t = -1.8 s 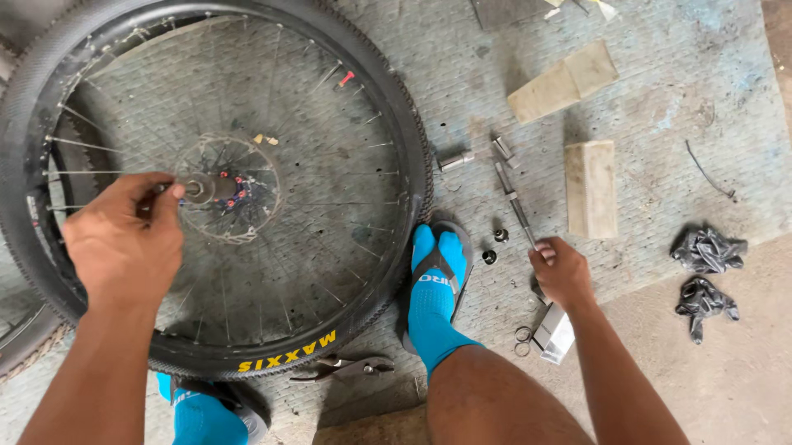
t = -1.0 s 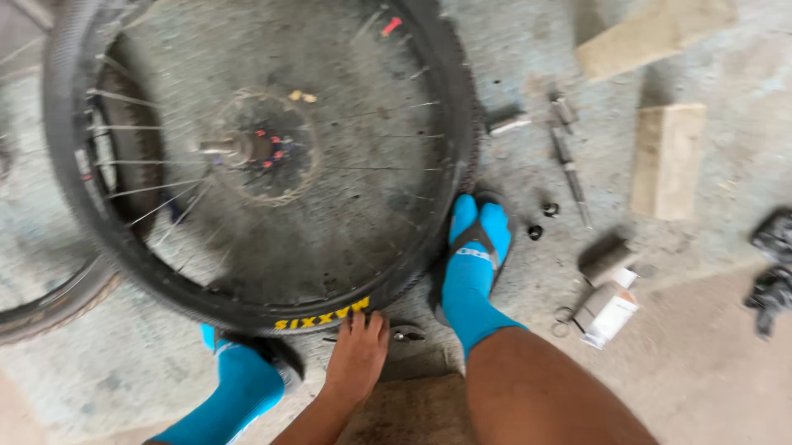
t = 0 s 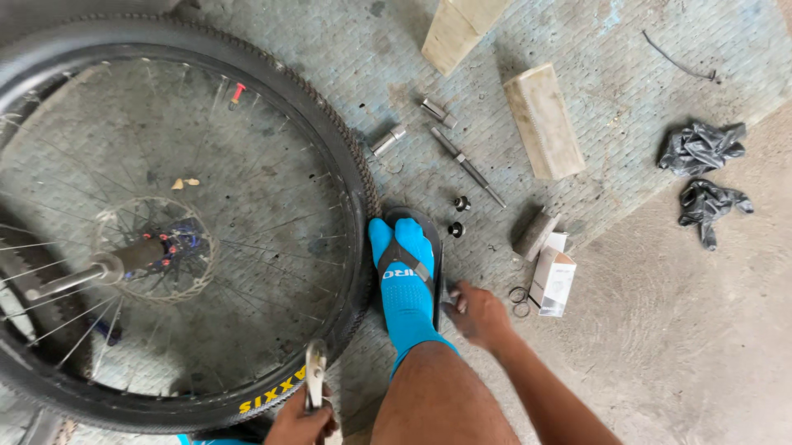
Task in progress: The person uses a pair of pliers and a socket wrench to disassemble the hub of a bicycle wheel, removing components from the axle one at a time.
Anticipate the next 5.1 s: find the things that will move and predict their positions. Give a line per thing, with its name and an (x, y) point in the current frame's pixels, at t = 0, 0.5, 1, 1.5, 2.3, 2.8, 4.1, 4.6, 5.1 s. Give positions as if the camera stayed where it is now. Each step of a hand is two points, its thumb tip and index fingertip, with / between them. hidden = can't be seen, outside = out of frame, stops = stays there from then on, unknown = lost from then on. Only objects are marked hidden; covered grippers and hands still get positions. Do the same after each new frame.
slip-joint pliers: (316, 386) (210, 388) (49, 401) (27, 367) (19, 341) (10, 357) (86, 322) (74, 327) (94, 319)
long-handled metal wrench: (452, 294) (463, 254) (517, 252) (454, 168) (172, 223) (81, 219) (125, 279) (15, 181) outside
threaded puller bolt with metal sleeve: (105, 268) (105, 268) (105, 268) (105, 268) (105, 268) (105, 268) (115, 251) (118, 247) (96, 258)
left hand: (326, 406)/(329, 387) (222, 389)/(235, 374) (144, 359)/(160, 329) (125, 338)/(146, 298) (104, 316)/(148, 309) (99, 330)/(135, 340) (142, 308)/(174, 314) (121, 313)/(158, 321) (121, 310)/(155, 319)
right hand: (448, 304)/(456, 296) (450, 279)/(459, 263) (482, 233)/(472, 226) (467, 204)/(448, 197) (157, 245)/(184, 219) (83, 225)/(77, 206) (116, 293)/(143, 299) (54, 196)/outside outside

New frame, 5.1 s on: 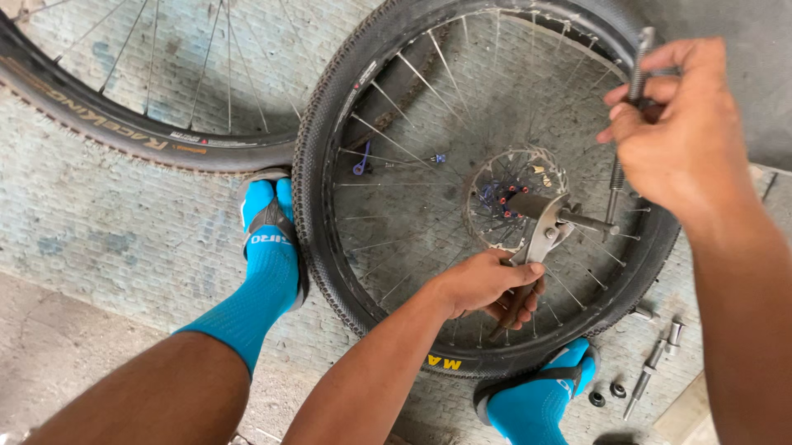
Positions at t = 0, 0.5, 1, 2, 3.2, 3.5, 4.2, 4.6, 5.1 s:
slip-joint pliers: (535, 257) (536, 258) (537, 259) (556, 255) (546, 254) (549, 252) (563, 214) (554, 253) (555, 245)
long-handled metal wrench: (627, 130) (606, 211) (587, 282) (578, 268) (595, 127) (539, 158) (497, 249) (594, 274) (720, 268)
threaded puller bolt with metal sleeve: (558, 214) (558, 220) (553, 215) (539, 217) (552, 213) (525, 208) (517, 210) (552, 215) (606, 208)
left hand: (541, 266)/(538, 292) (534, 264)/(541, 279) (545, 269)/(541, 294) (559, 277)/(555, 292) (554, 270)/(547, 296) (554, 271)/(549, 295) (539, 290)/(547, 292) (559, 273)/(554, 300) (556, 269)/(550, 291)
right hand: (629, 110)/(648, 72) (454, 231)/(460, 191) (523, 356)/(534, 340) (485, 360)/(488, 330) (589, 138)/(591, 68) (538, 174)/(523, 116) (469, 265)/(474, 237) (510, 362)/(526, 338) (725, 302)/(733, 297)

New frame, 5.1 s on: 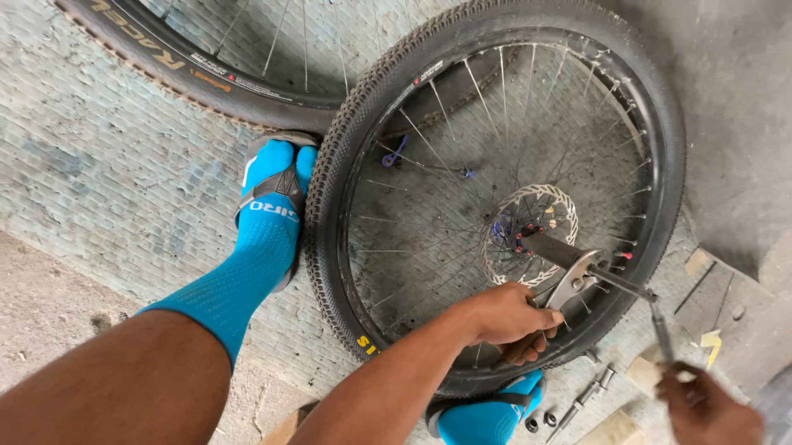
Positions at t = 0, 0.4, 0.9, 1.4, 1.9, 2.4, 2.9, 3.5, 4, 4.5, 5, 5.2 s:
slip-joint pliers: (563, 294) (564, 294) (563, 298) (564, 293) (565, 295) (563, 298) (558, 292) (562, 295) (573, 279) (557, 304) stops
long-handled metal wrench: (665, 344) (676, 234) (626, 180) (600, 324) (604, 349) hidden hidden (645, 340) (582, 301) (672, 283) (642, 275) (634, 337)
right hand: (662, 373)/(666, 369) (682, 164)/(704, 134) (606, 176)/(613, 134) (490, 379)/(504, 365) (524, 413)/(531, 406) (606, 159)/(616, 137) (631, 377)/(636, 345) (623, 347)/(623, 349) (606, 312)/(558, 313) (682, 299)/(654, 244) (638, 305)/(616, 245) (652, 322)/(642, 321)

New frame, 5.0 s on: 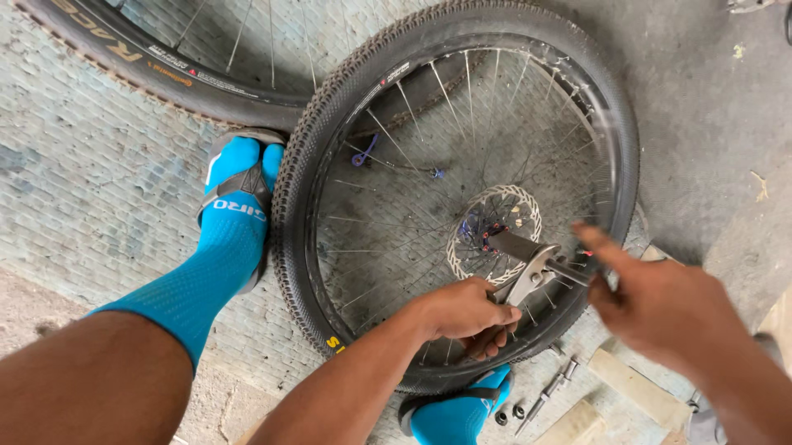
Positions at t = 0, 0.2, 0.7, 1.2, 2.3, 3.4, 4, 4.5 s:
slip-joint pliers: (520, 289) (522, 289) (523, 289) (518, 286) hidden (280, 396) stops
long-handled metal wrench: (598, 262) (594, 322) (617, 251) (574, 309) hidden (478, 334) stops
threaded puller bolt with metal sleeve: (544, 261) (546, 261) (548, 260) (542, 254) (539, 260) (522, 252) (526, 255) (512, 269)
left hand: (518, 312)/(506, 329) (517, 312)/(505, 329) (520, 312)/(509, 330) (520, 308)/(510, 325) outside/(367, 438) (523, 274)/(525, 235) (483, 274)/(489, 234) (466, 241)/(465, 197)
right hand: (595, 292)/(576, 235) (608, 308)/(600, 308) (623, 310)/(614, 249) (561, 314)/(563, 309) (531, 255)/(551, 253) (528, 249)/(544, 239) (542, 266)/(550, 262) (526, 284)/(541, 300)

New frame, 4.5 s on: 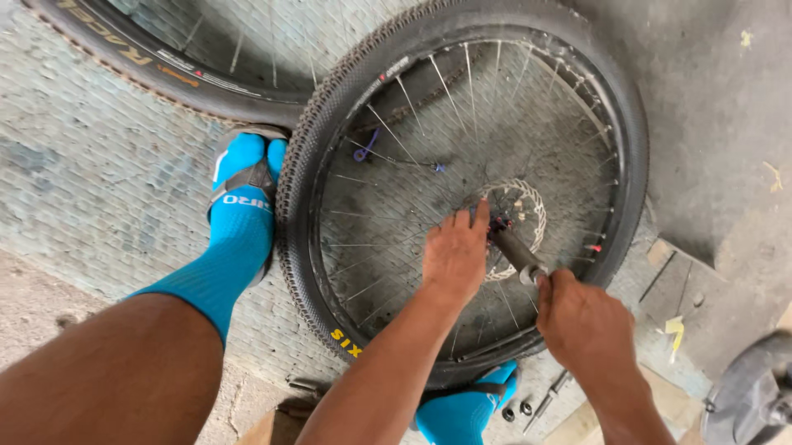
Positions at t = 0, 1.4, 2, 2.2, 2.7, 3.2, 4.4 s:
threaded puller bolt with metal sleeve: (530, 268) (541, 257) (552, 281) (556, 270) (558, 251) (557, 251) (565, 258)
left hand: (483, 242)/(481, 199) (527, 260)/(548, 219) (556, 282)/(558, 282) (576, 287)/(591, 278) (566, 279)/(565, 251) (563, 256)/(543, 240) (577, 263)/(572, 251)
right hand: (544, 283)/(560, 299) (529, 261)/(548, 259) (522, 258)/(544, 254) (531, 254)/(542, 243) (533, 251)/(551, 236) (541, 248)/(572, 240) (542, 251)/(579, 246)

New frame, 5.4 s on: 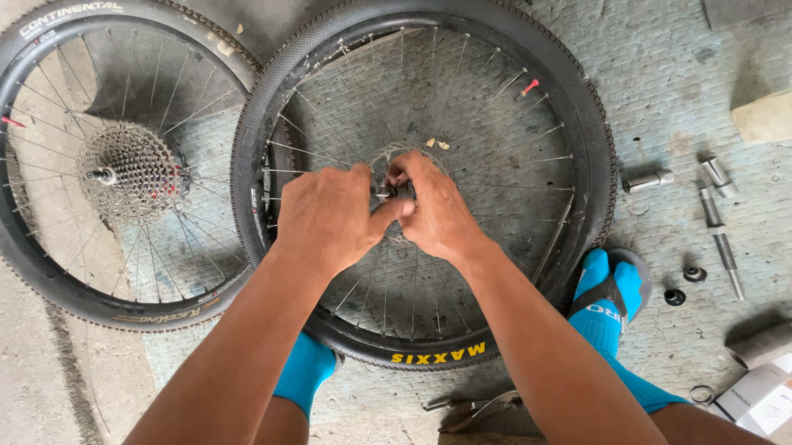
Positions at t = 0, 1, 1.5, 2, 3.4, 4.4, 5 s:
left hand: (396, 214)/(365, 190) (383, 207)/(371, 168) (382, 190)/(361, 198) (384, 201)/(379, 174) (381, 220)/(388, 176) (391, 208)/(359, 203) (383, 199)/(376, 187)

